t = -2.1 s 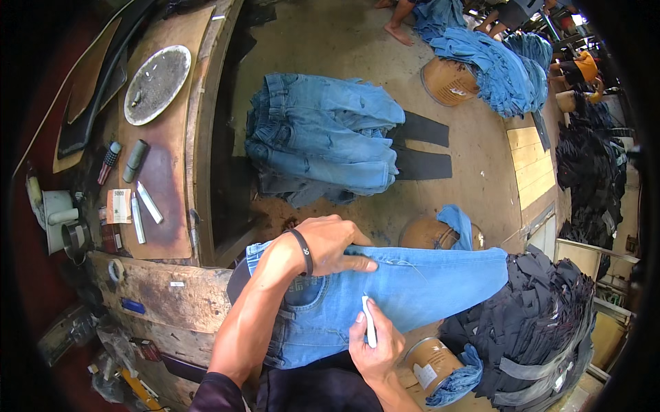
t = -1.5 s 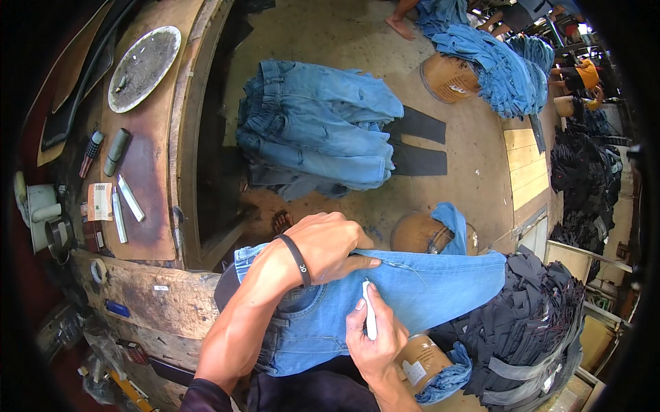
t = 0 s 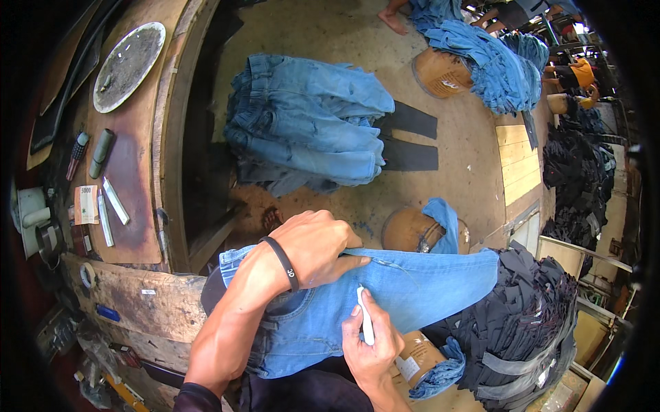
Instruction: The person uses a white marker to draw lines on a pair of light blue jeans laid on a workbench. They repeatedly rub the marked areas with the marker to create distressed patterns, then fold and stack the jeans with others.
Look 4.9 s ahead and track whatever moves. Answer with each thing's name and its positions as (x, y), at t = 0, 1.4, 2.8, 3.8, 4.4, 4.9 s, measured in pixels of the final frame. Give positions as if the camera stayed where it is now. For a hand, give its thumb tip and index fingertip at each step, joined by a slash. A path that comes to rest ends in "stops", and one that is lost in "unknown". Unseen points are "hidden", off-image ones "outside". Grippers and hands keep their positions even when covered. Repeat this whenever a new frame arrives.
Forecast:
right hand: (357, 304)/(368, 286) (361, 305)/(371, 287) (358, 313)/(371, 294) (361, 314)/(372, 296) stops

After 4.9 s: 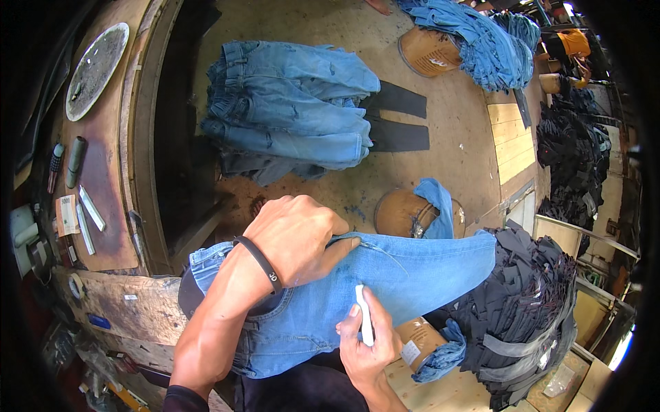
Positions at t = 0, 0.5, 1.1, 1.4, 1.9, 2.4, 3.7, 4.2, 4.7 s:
light blue jeans: (338, 288) (339, 291) (370, 275) (366, 283) (364, 287) stops
white marker tool: (365, 314) (358, 316) (481, 228) (501, 219) (412, 307) (414, 281) (417, 303) (416, 296) (419, 302)
left hand: (346, 244)/(326, 241) (347, 248)/(326, 247) (369, 293)/(341, 244) (323, 287)/(286, 231) (413, 254)/(388, 245) (411, 236)/(388, 236) stops
right hand: (352, 309)/(365, 290) (349, 308)/(359, 293) (480, 232)/(481, 224) (499, 222)/(500, 217) (402, 299)/(414, 283) (406, 276)/(418, 257) (409, 297)/(420, 278) stops

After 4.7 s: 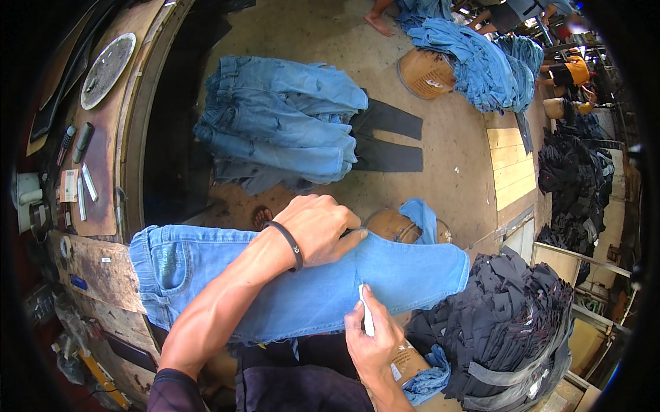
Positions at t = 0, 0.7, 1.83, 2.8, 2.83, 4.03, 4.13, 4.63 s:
light blue jeans: (307, 288) (307, 288) (305, 288) (313, 282) (315, 281) (364, 276) (362, 274) (374, 271)
white marker tool: (367, 310) (355, 325) (357, 307) (389, 271) (388, 269) (407, 281) (404, 285) (382, 288)
left hand: (360, 235)/(342, 235) (360, 235)/(341, 234) (360, 235)/(343, 235) (183, 270)/(166, 262) (185, 261)/(166, 251) (312, 304)/(308, 287) (322, 303)/(321, 293) (346, 294)/(346, 289)
right hand: (361, 302)/(369, 283) (351, 315)/(361, 295) (351, 301)/(358, 282) (387, 271)/(383, 264) (386, 270)/(381, 264) (401, 281)/(402, 278) (398, 283)/(399, 283) (373, 279)/(373, 293)

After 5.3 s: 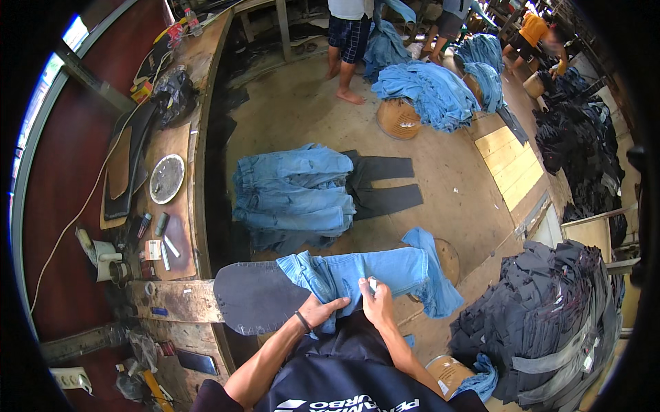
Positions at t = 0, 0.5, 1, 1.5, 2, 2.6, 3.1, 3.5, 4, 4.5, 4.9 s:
light blue jeans: (361, 275) (358, 276) (357, 276) (357, 277) (359, 277) (357, 276) (323, 287) stops
white marker tool: (372, 285) (364, 293) (371, 287) (366, 292) (384, 295) (378, 294) (379, 286) (329, 286) (321, 291) (324, 290) (295, 303)
left hand: (345, 299)/(344, 295) (340, 300)/(345, 296) (326, 301)/(329, 304) (321, 306)/(329, 309) (346, 300)/(349, 291) (332, 308)/(342, 303) (258, 282)/(263, 278) (281, 287)/(284, 271) (291, 297)/(297, 285) (279, 301)/(289, 293) (267, 306)/(287, 301)
right hand: (362, 279)/(367, 294) (348, 291)/(350, 297) (363, 283)/(362, 289) (358, 290)/(366, 289) (375, 290)/(382, 293) (361, 296)/(369, 296) (367, 278)/(373, 281) (322, 281)/(331, 282) (305, 285)/(310, 301) (308, 288)/(319, 290) (289, 309)/(293, 296)

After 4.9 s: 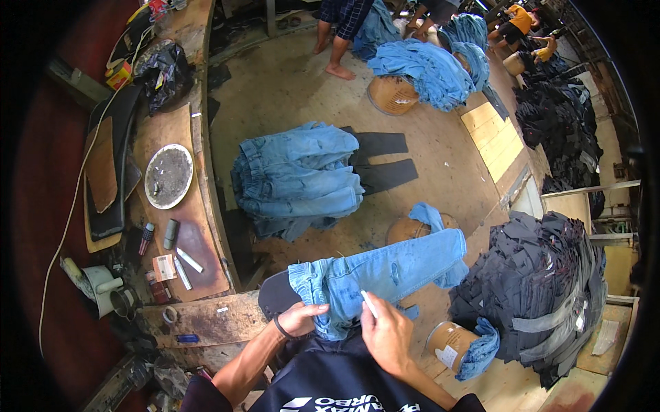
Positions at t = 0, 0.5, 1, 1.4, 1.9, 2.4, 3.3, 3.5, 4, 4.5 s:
light blue jeans: (373, 273) (373, 274) (372, 274) (372, 273) (370, 274) (371, 275) (372, 276) (383, 269) (413, 242) (380, 267)
white marker tool: (368, 302) (352, 318) (378, 300) (384, 295) (346, 307) (347, 310) (467, 243) (480, 234) (456, 224) (401, 299)
left hand: (323, 308)/(337, 297) (321, 302)/(336, 298) (317, 297)/(335, 293) (317, 295)/(334, 291) (301, 294)/(331, 286) unknown
right hand: (362, 309)/(365, 294) (352, 319)/(352, 303) (364, 301)/(365, 295) (372, 297)/(374, 289) (341, 313)/(342, 299) (343, 312)/(346, 297) (452, 237)/(459, 240) (475, 227)/(475, 234) (449, 219)/(453, 212) (391, 299)/(400, 297)

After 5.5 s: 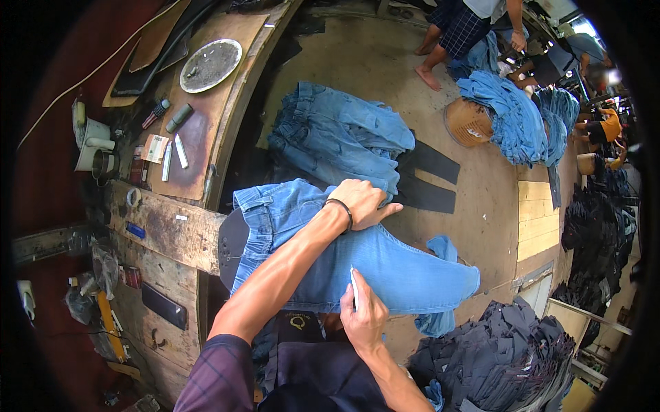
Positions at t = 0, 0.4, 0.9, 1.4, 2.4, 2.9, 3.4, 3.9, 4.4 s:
white marker tool: (355, 289) (356, 276) (354, 315) (358, 285) (362, 300) (370, 298) (359, 294) (383, 291) (388, 293)
left hand: (400, 210)/(372, 210) (394, 210)/(379, 202) (393, 204)/(379, 196) (392, 200)/(376, 197) (387, 201)/(376, 197) (390, 207)/(374, 204) (338, 288)/(339, 274) (348, 295)/(349, 284) (349, 295)/(345, 300)
right hand: (350, 288)/(357, 270) (352, 274)/(356, 258) (351, 305)/(357, 289) (354, 285)/(358, 269) (355, 295)/(361, 279) (366, 292)/(375, 277) (357, 290)/(354, 279) (364, 287)/(368, 286) (374, 283)/(377, 297)

